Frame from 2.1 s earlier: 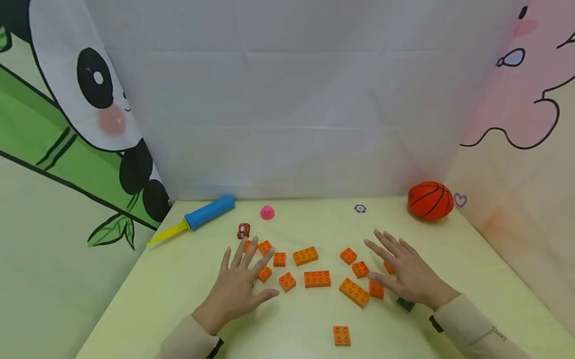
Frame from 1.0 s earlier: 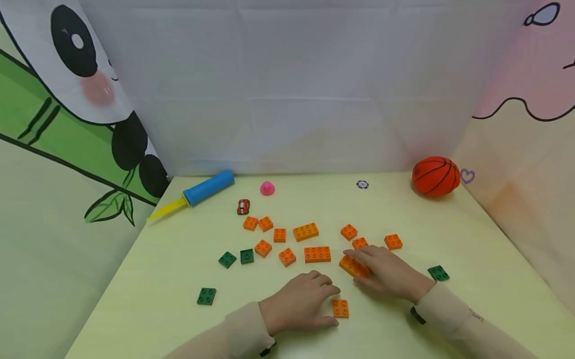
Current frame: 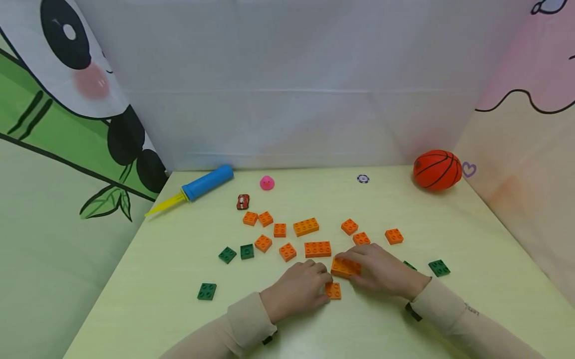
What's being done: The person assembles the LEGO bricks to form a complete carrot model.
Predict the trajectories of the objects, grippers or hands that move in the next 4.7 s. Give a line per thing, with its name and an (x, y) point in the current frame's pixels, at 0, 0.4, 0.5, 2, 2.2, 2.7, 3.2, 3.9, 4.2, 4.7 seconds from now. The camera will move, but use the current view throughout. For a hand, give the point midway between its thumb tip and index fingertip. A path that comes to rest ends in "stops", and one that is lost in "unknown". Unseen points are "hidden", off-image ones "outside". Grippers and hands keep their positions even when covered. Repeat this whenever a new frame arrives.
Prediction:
long light-orange brick: (346, 268) (339, 275) (337, 279) (328, 280) stops
long orange brick: (318, 249) (318, 249) (318, 249) (318, 249) (318, 249) (318, 249) (317, 249) (327, 252) (347, 267) (349, 279)
left hand: (321, 291) (312, 285) (311, 283) (311, 281) (311, 281) (313, 280) stops
right hand: (334, 267) (328, 274) (326, 277) (321, 280) (321, 281) (317, 253) (305, 249) (312, 255) (331, 267) (333, 278)

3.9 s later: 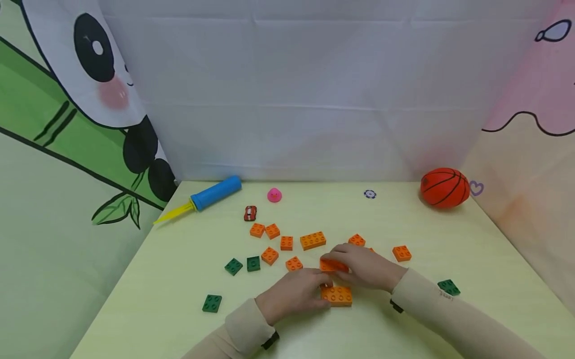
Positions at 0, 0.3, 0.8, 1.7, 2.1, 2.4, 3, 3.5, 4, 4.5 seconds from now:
long orange brick: (334, 265) (355, 281) (357, 293) (353, 291) (352, 291) stops
long light-orange brick: (313, 240) (313, 240) (313, 240) (313, 240) (313, 240) (313, 240) (318, 238) (316, 254) (314, 289) (318, 286)
left hand: (324, 295) (323, 296) (323, 296) (324, 294) (322, 294) (320, 293) (310, 241) (314, 254) (314, 288) (318, 283)
right hand: (319, 268) (338, 281) (340, 292) (332, 287) (331, 288) (341, 286) stops

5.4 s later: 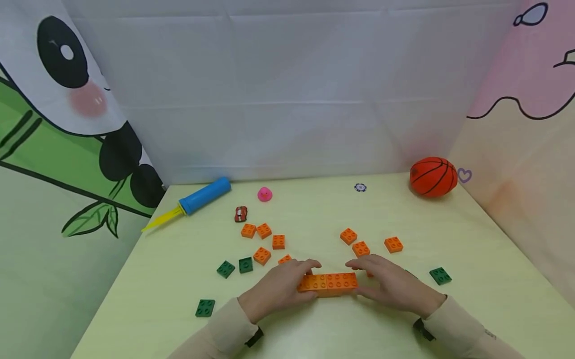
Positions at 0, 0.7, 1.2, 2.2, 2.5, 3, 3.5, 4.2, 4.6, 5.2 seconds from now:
small orange square brick: (370, 272) (371, 267) (357, 270) (347, 275) stops
small orange square brick: (394, 244) (394, 244) (394, 244) (394, 244) (394, 244) (394, 244) (394, 244) (394, 244) (393, 245) (370, 247)
right hand: (342, 278) (358, 267) (346, 271) (337, 274) (336, 276) (336, 277) (336, 277) (378, 238) (379, 245) (355, 248)

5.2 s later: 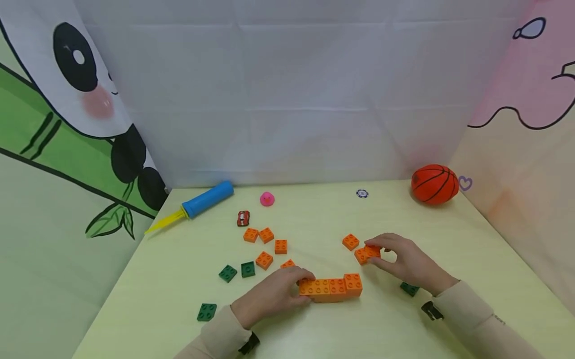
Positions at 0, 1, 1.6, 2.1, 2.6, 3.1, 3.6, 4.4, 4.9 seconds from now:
small orange square brick: (372, 252) (338, 282) stops
small orange square brick: (287, 264) (287, 264) (287, 264) (287, 264) (287, 264) (291, 269) (309, 272) (322, 279) (323, 280)
left hand: (305, 290) (306, 291) (306, 291) (306, 290) (293, 263) (288, 267) (306, 268) (319, 277) (320, 277)
right hand: (358, 253) (322, 281) (323, 279) (329, 281) stops

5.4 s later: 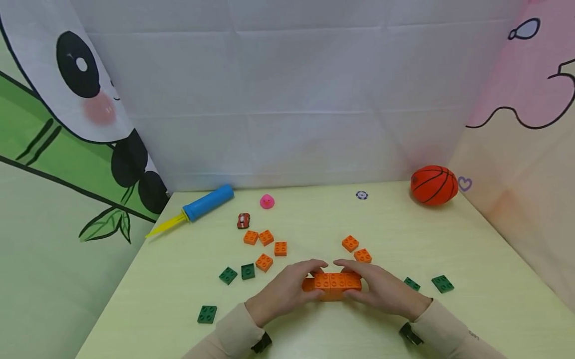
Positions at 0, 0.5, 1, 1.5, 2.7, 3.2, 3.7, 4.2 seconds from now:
small orange square brick: (264, 262) (264, 262) (264, 262) (265, 260) (304, 280) stops
left hand: (318, 278) (310, 269) (266, 253) (263, 257) (303, 276) stops
right hand: (330, 278) (338, 276) (337, 276) (337, 276) (335, 274) (335, 274) (337, 270) (352, 246)

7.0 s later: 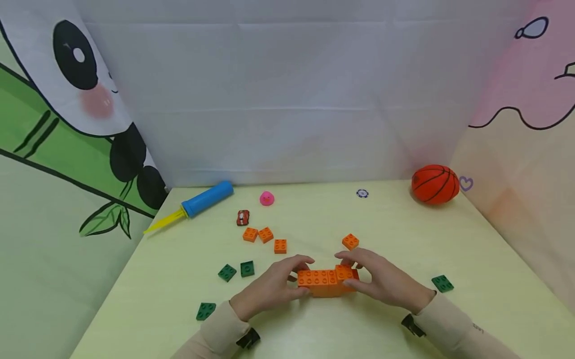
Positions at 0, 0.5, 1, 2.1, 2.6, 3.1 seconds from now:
small orange square brick: (350, 241) (350, 241) (350, 241) (356, 242) (338, 256) (328, 272)
right hand: (331, 269) (333, 263) (341, 234) (340, 241) (325, 251) (315, 266)

